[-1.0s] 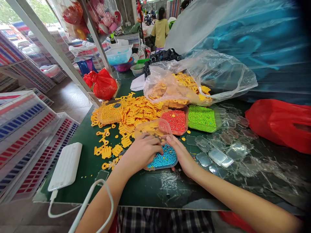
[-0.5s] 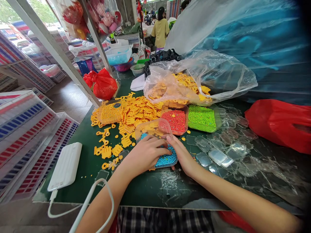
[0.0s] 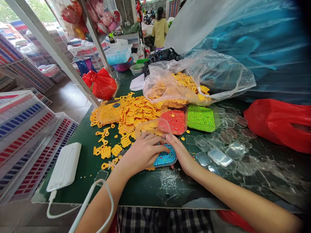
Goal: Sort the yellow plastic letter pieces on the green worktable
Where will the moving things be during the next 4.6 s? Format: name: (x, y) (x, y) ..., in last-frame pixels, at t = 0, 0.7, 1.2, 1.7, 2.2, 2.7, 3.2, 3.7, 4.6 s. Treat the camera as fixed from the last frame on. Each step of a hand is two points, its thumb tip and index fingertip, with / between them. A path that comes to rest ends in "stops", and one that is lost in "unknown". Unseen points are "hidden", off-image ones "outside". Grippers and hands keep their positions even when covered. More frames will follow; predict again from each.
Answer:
left hand: (161, 150)/(168, 153) (161, 150)/(165, 152) (162, 159)/(163, 160) (164, 157)/(163, 157) (162, 147)/(157, 146) (162, 143)/(155, 143) (163, 145)/(156, 145) (168, 151)/(169, 145) (173, 159)/(173, 157)

